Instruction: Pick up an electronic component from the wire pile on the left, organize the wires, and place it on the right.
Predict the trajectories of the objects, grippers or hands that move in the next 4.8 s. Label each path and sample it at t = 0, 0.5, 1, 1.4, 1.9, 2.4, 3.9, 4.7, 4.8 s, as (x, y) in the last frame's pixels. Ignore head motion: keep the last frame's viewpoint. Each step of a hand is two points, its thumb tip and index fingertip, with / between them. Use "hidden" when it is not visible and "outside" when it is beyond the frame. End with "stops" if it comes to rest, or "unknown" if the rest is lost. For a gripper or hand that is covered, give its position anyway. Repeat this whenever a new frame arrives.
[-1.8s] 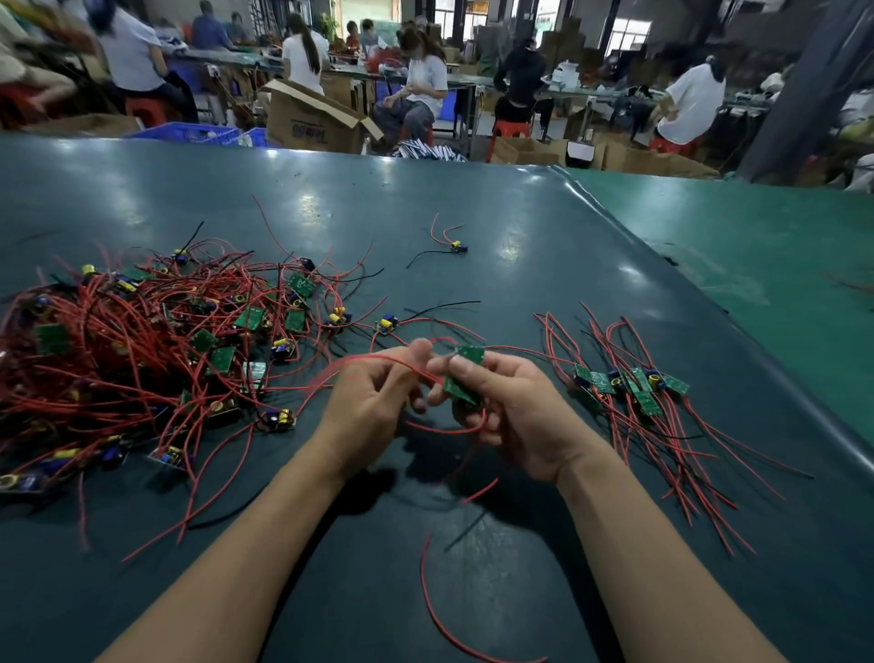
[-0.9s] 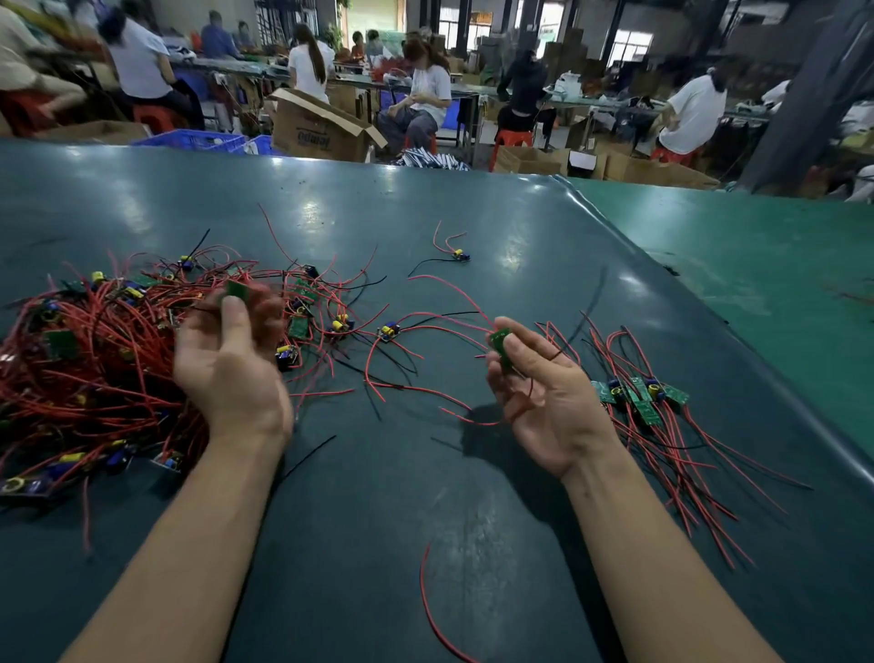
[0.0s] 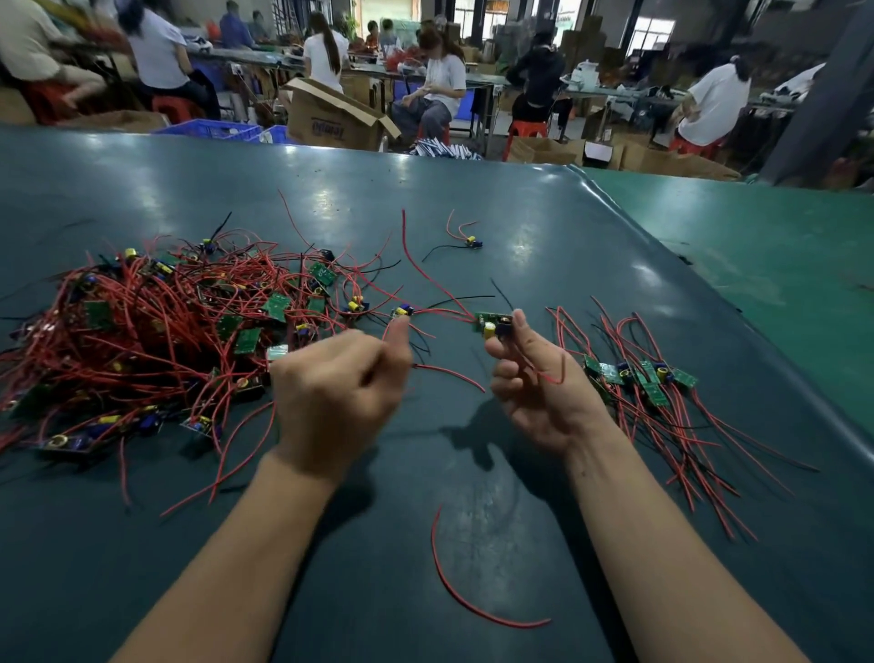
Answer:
small green circuit board with red and black wires: (493, 325) (444, 330) (459, 342) (464, 349) (470, 354) (471, 352) (428, 326) (438, 331) (448, 330)
left hand: (398, 314)/(375, 378) (440, 326)/(444, 354) (456, 342)/(465, 358) (463, 348)/(470, 364) (470, 352)/(473, 370) (468, 349)/(472, 369) (430, 330)/(425, 345) (440, 346)/(416, 334) (450, 349)/(428, 317)
right hand: (510, 315)/(494, 331) (468, 354)/(450, 331) (537, 312)/(525, 318) (555, 310)/(536, 324) (569, 320)/(564, 306) (574, 315)/(564, 306) (627, 321)/(610, 323) (455, 338)/(442, 330) (466, 331)/(454, 328)

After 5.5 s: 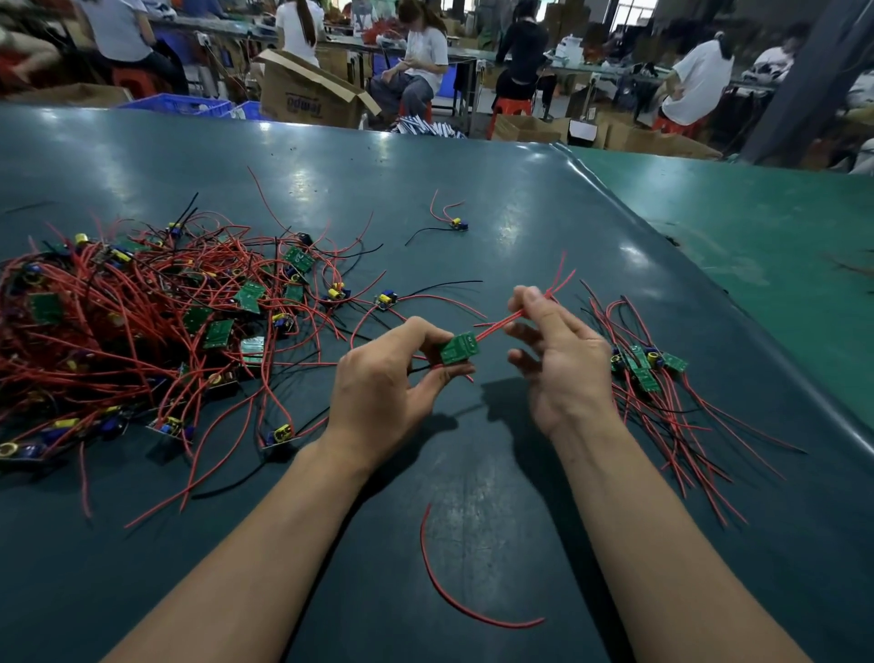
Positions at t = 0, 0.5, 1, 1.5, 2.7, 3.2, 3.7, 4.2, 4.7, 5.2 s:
small green circuit board with red and black wires: (459, 349) (460, 357) (427, 324) (617, 307) (598, 358) stops
small green circuit board with red and black wires: (250, 295) (250, 295) (250, 295) (250, 295) hidden (265, 292) (439, 325) (478, 345) (457, 350) (420, 332)
left hand: (473, 362)/(448, 342) (471, 370)/(446, 350) (431, 332)/(413, 310) (359, 298)/(351, 308) (273, 332)/(262, 328) (264, 301)/(249, 285) (432, 329)/(434, 303) (295, 316)/(209, 260) (448, 358)/(450, 340) (389, 318)/(388, 321)
right hand: (524, 293)/(515, 299) (581, 290)/(583, 276) (467, 313)/(435, 354) (592, 279)/(570, 312) (484, 326)/(473, 342) (481, 326)/(471, 341) (466, 308)/(431, 337) (481, 322)/(487, 311) (457, 337)/(469, 333) (477, 320)/(469, 325)

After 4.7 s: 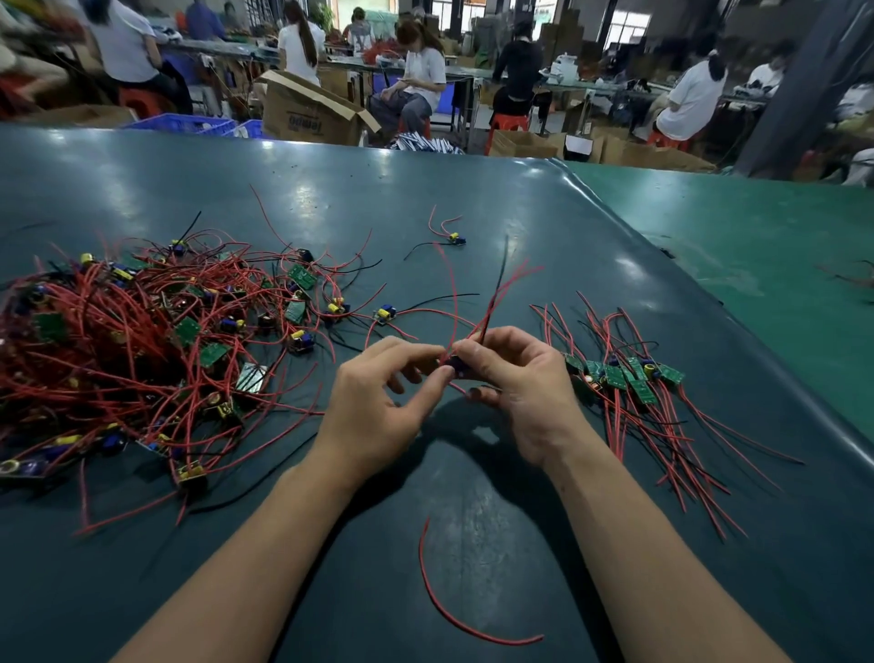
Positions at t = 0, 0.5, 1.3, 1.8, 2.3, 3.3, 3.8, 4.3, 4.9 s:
small green circuit board with red and black wires: (455, 364) (418, 347) (455, 379) (449, 387) (443, 388) (449, 391) (419, 333) (421, 349) (459, 390)
left hand: (446, 372)/(448, 354) (388, 332)/(386, 336) (454, 388)/(440, 373) (459, 388)/(443, 379) (446, 387)/(441, 378) (450, 391)/(444, 382) (416, 354)/(418, 328) (409, 339)/(435, 328) (451, 379)/(464, 374)
right hand: (455, 351)/(466, 347) (475, 334)/(467, 339) (450, 360)/(443, 385) (500, 337)/(492, 318) (525, 315)/(521, 310) (540, 317)/(539, 311) (530, 322)/(533, 320) (462, 342)/(446, 344) (464, 337)/(450, 362)

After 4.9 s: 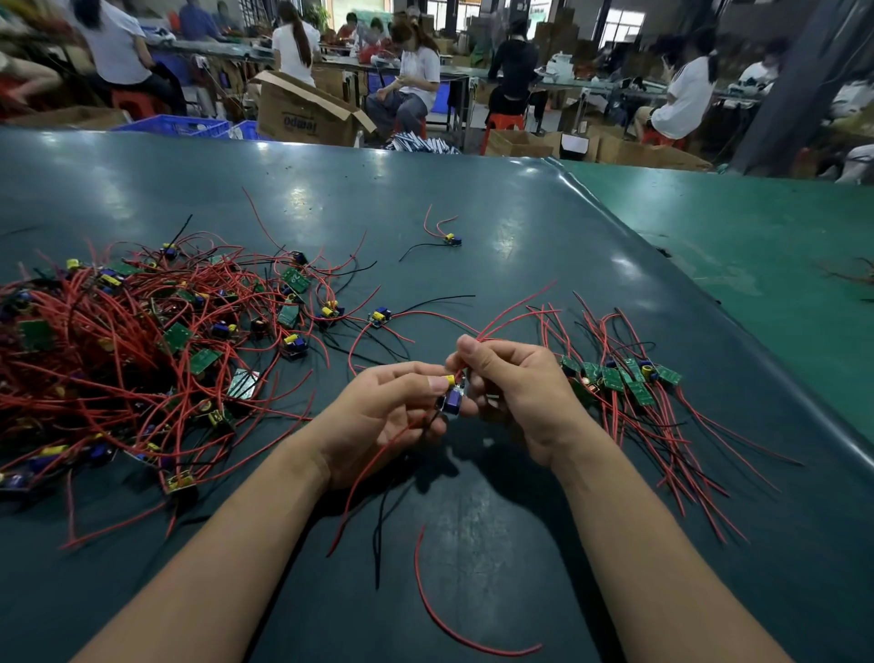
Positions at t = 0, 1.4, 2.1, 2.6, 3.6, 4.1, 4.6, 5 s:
small green circuit board with red and black wires: (453, 395) (441, 420) (423, 399) (502, 333) (620, 351) stops
left hand: (445, 384)/(459, 378) (464, 404)/(461, 411) (430, 351)/(456, 372) (401, 341)/(414, 327) (338, 336)/(309, 342) (332, 352)/(298, 316) (328, 321)/(317, 309) (385, 330)/(376, 308)
right hand: (458, 341)/(444, 366) (504, 326)/(489, 317) (422, 381)/(420, 412) (505, 317)/(498, 341) (513, 330)/(501, 346) (501, 334)/(490, 353) (494, 333)/(483, 353) (443, 362)/(444, 361)

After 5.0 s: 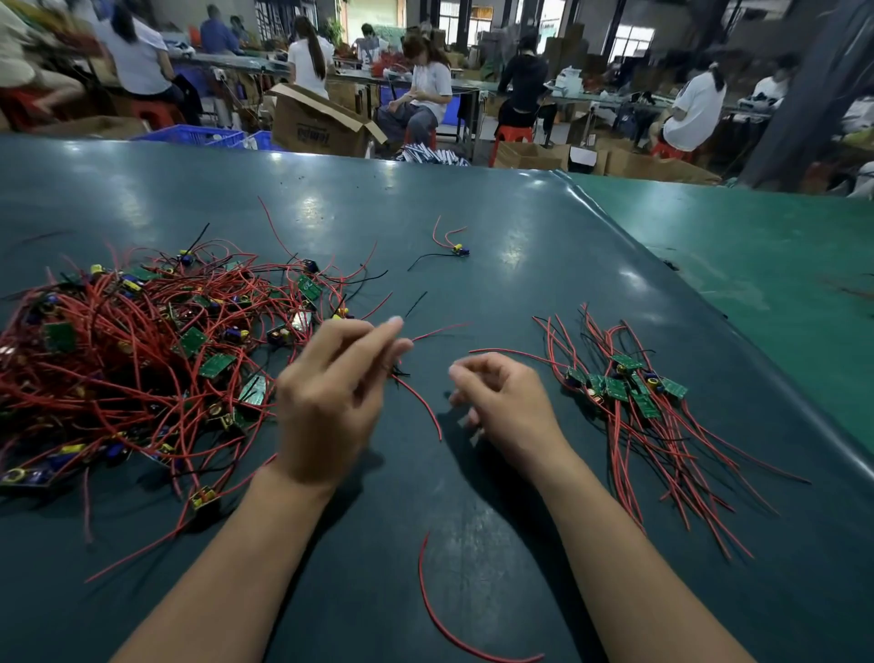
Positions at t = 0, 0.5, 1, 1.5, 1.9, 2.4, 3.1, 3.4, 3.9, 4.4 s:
small green circuit board with red and black wires: (216, 365) (216, 365) (247, 370) (276, 375) (274, 347) (373, 351) (513, 357) (483, 369) (446, 371) (435, 373)
left hand: (395, 337)/(386, 315) (320, 337)/(307, 319) (265, 384)/(240, 356) (286, 383)/(234, 358) (276, 360)/(252, 327) (392, 351)/(411, 320) (411, 381)/(392, 378) (440, 350)/(427, 338) (441, 389)/(447, 369) (435, 371)/(429, 368)
right hand: (450, 370)/(451, 369) (439, 383)/(413, 371) (443, 386)/(425, 384) (442, 385)/(426, 387) (444, 387)/(428, 388) (446, 348)/(426, 364) (515, 327)/(505, 335) (484, 346)/(485, 339) (461, 357)/(465, 361) (464, 350)/(458, 361)

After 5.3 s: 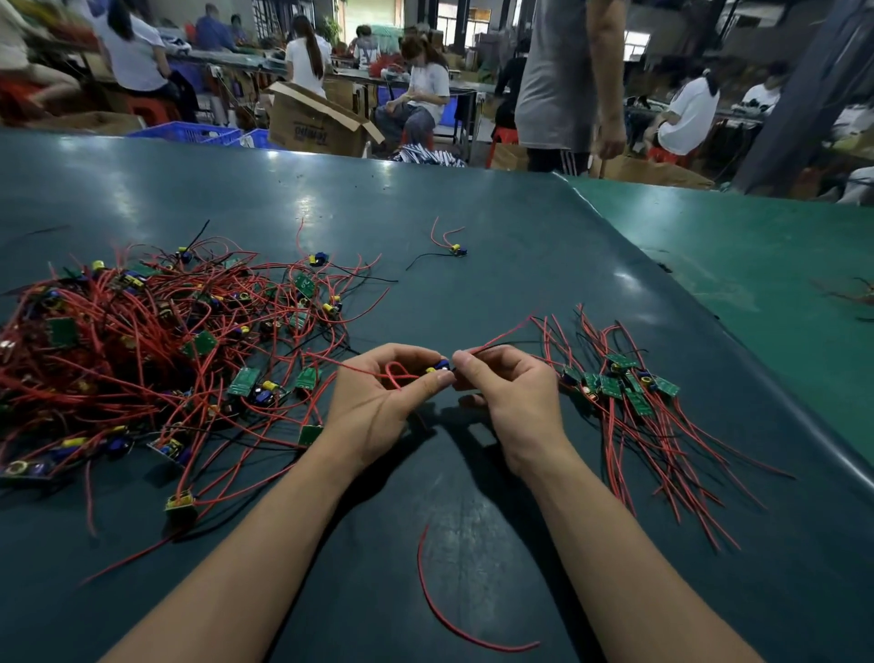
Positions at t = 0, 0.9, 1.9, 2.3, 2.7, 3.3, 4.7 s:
small green circuit board with red and black wires: (441, 368) (454, 373) (455, 375) (438, 359) (444, 364) (430, 363) (447, 422)
left hand: (451, 378)/(440, 362) (458, 386)/(447, 376) (455, 389)/(446, 381) (440, 375)/(427, 362) (446, 377)/(435, 367) (436, 352)/(414, 349) (474, 402)/(471, 438)
right hand: (452, 356)/(457, 362) (495, 340)/(500, 328) (564, 336)/(555, 327) (449, 354)/(444, 363) (562, 333)/(557, 340) (433, 369)/(430, 351) (501, 334)/(503, 347)

